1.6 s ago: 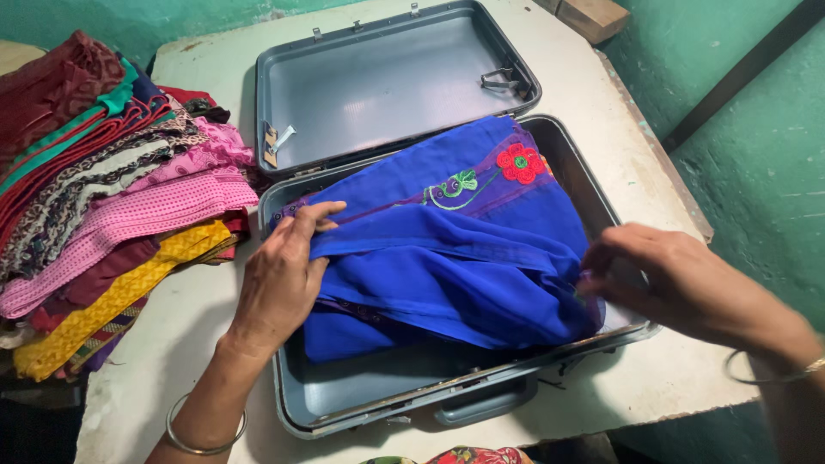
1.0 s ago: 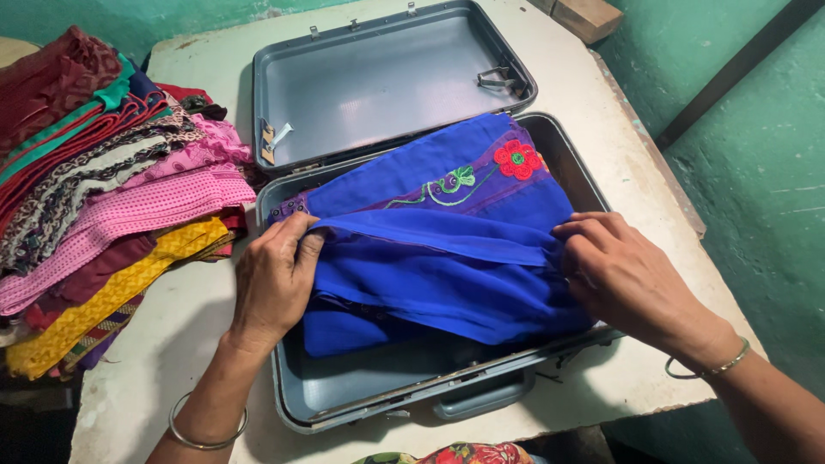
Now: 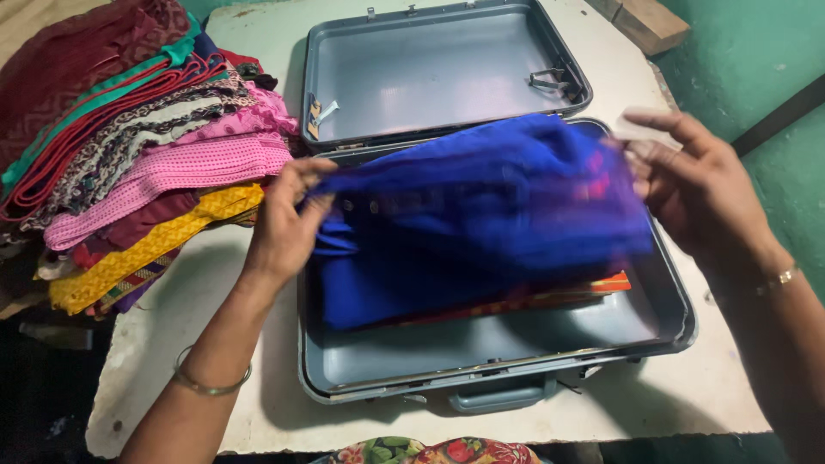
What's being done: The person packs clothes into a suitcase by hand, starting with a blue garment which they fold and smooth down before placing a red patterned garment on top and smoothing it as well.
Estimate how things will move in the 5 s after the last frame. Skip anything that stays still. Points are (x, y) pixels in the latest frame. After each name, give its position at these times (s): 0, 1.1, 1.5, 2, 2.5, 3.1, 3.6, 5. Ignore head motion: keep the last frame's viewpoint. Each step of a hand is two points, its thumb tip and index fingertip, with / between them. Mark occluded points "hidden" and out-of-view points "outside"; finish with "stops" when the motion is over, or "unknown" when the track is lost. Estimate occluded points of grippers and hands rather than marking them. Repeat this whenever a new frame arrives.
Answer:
left hand: (337, 193)/(331, 166) (350, 151)/(336, 124) (434, 252)/(436, 189) (398, 240)/(369, 180) (413, 327)/(423, 255) (389, 276)/(422, 239) (375, 263)/(411, 228) (357, 309)/(405, 246)
right hand: (648, 152)/(634, 123) (587, 234)/(612, 162) (506, 255)/(499, 190) (617, 192)/(649, 136) (631, 220)/(647, 181) (635, 244)/(640, 226) (435, 371)/(435, 304) (633, 289)/(620, 255)

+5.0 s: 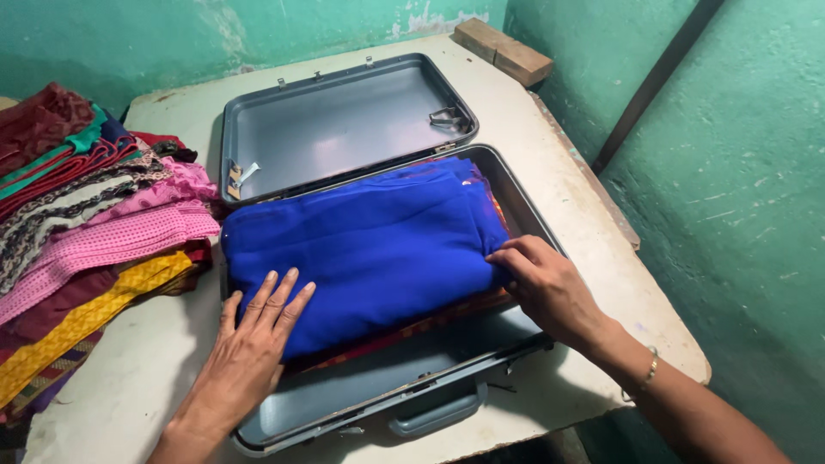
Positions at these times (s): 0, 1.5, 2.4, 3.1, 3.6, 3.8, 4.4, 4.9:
left hand: (273, 352)/(309, 283) (429, 266)/(426, 230) (376, 240)/(402, 199) (405, 287)/(416, 278) (375, 257)/(399, 225) (389, 264)/(401, 260) (402, 271)/(406, 269) (411, 227)/(409, 207)
right hand: (513, 285)/(493, 257) (465, 206)/(482, 174) (443, 284)/(428, 271) (463, 218)/(483, 182) (469, 285)/(463, 269) (464, 307)/(460, 286) (436, 228)/(437, 192) (452, 182)/(450, 176)

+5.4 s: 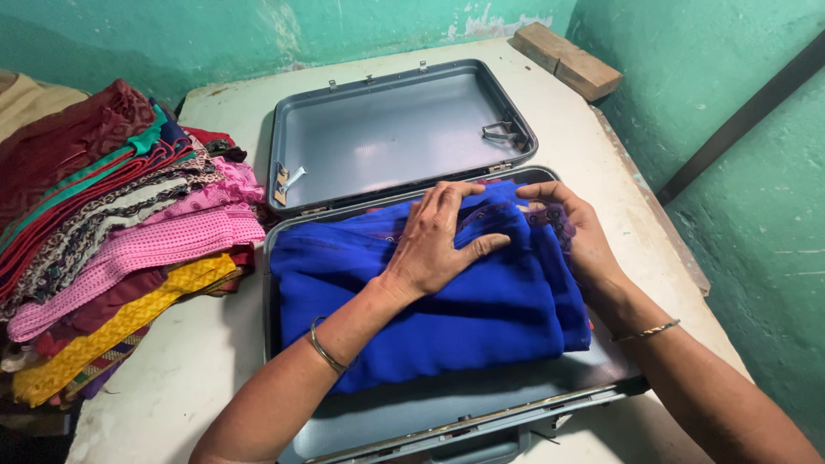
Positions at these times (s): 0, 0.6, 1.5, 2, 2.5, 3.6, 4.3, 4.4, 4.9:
left hand: (507, 239)/(477, 190) (493, 216)/(470, 226) (319, 283)/(325, 243) (315, 222)/(300, 206) (341, 252)/(322, 240) (464, 316)/(476, 307) (449, 343)/(467, 338) (456, 327)/(469, 318) (490, 330)/(493, 322)
right hand: (528, 211)/(519, 195) (526, 211)/(530, 195) (526, 203)/(530, 192) (571, 180)/(573, 170) (512, 222)/(524, 193) (536, 282)/(536, 251) (536, 232)/(539, 229) (541, 228)/(541, 225) (576, 293)/(564, 280)

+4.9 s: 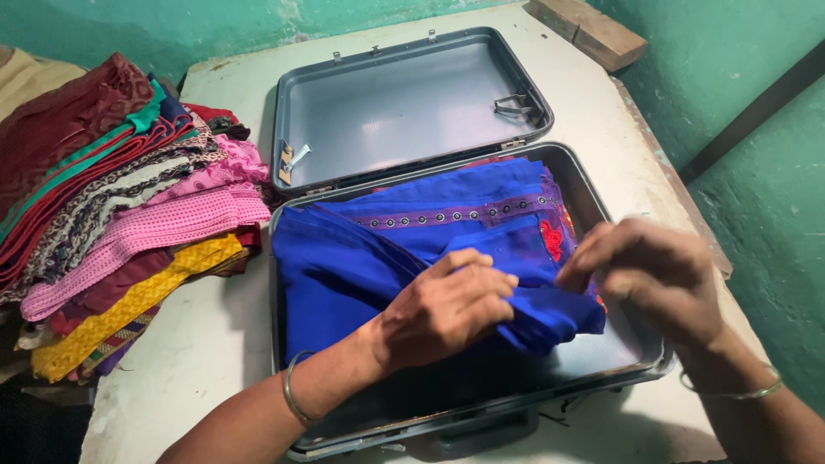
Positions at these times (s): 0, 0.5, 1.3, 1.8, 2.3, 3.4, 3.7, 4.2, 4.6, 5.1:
left hand: (502, 317)/(506, 309) (499, 350)/(518, 338) (504, 321)/(523, 308) (503, 315)/(535, 293) (476, 272)/(500, 259) (459, 262)/(476, 253) (478, 291)/(476, 289) (490, 309)/(509, 290) (463, 267)/(481, 230) (458, 308)/(465, 209)
right hand: (596, 281)/(583, 267) (540, 245)/(549, 240) (583, 226)/(577, 216) (546, 219)/(559, 203) (552, 267)/(549, 255) (552, 267)/(566, 258) (607, 210)/(604, 203) (543, 212)/(553, 190) (550, 248)/(544, 181) (540, 233)/(526, 216)

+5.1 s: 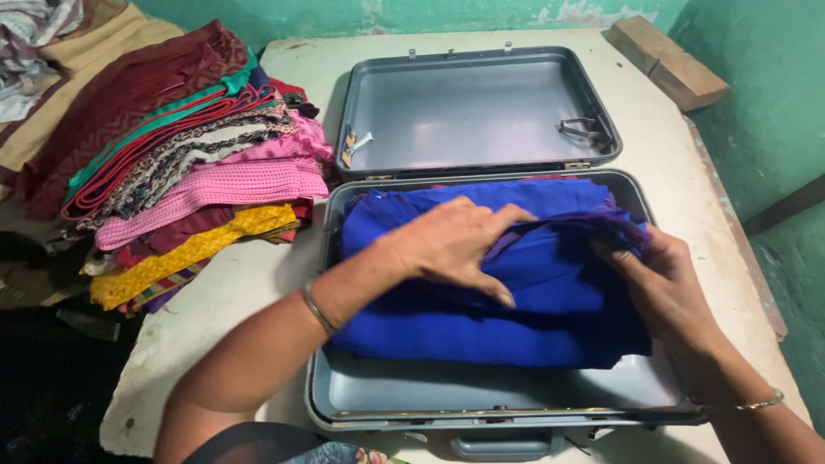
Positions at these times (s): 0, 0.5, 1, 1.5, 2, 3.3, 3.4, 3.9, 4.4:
left hand: (512, 308)/(534, 213) (387, 210)/(386, 181) (404, 228)/(400, 210) (390, 188)/(377, 176) (394, 227)/(385, 207) (371, 202)/(364, 183) (386, 213)/(374, 190) (416, 232)/(408, 210) (393, 229)/(400, 210)
right hand: (603, 251)/(592, 232) (604, 212)/(590, 210) (600, 206)/(608, 187) (605, 205)/(612, 181) (605, 208)/(614, 186) (599, 206)/(610, 185) (601, 204)/(613, 181) (505, 267)/(497, 215) (516, 266)/(510, 257)

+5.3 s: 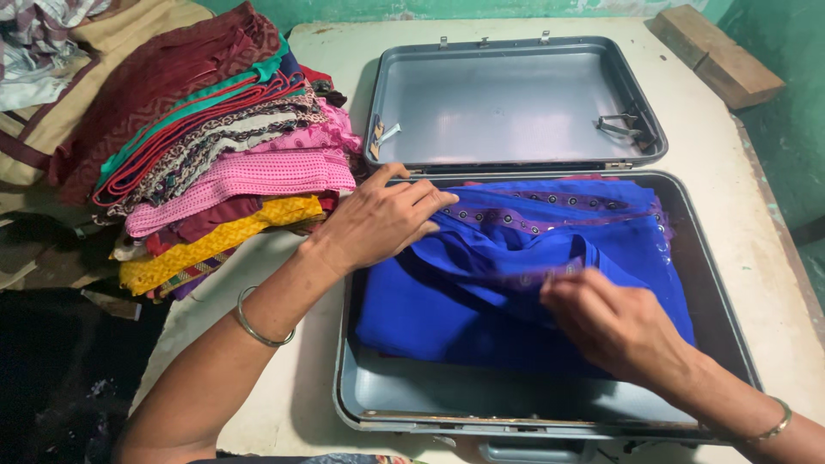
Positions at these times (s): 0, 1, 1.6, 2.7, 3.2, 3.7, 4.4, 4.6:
left hand: (435, 233)/(450, 200) (428, 231)/(418, 200) (416, 211)/(417, 185) (513, 272)/(516, 237) (492, 273)/(485, 244) (460, 210)/(449, 204) (450, 239)/(460, 199) (458, 238)/(453, 205)
right hand: (553, 308)/(553, 292) (544, 316)/(538, 297) (578, 267)/(565, 224) (589, 306)/(596, 294) (602, 278)/(590, 265) (596, 250)/(589, 234) (584, 270)/(578, 227) (596, 250)/(589, 235)

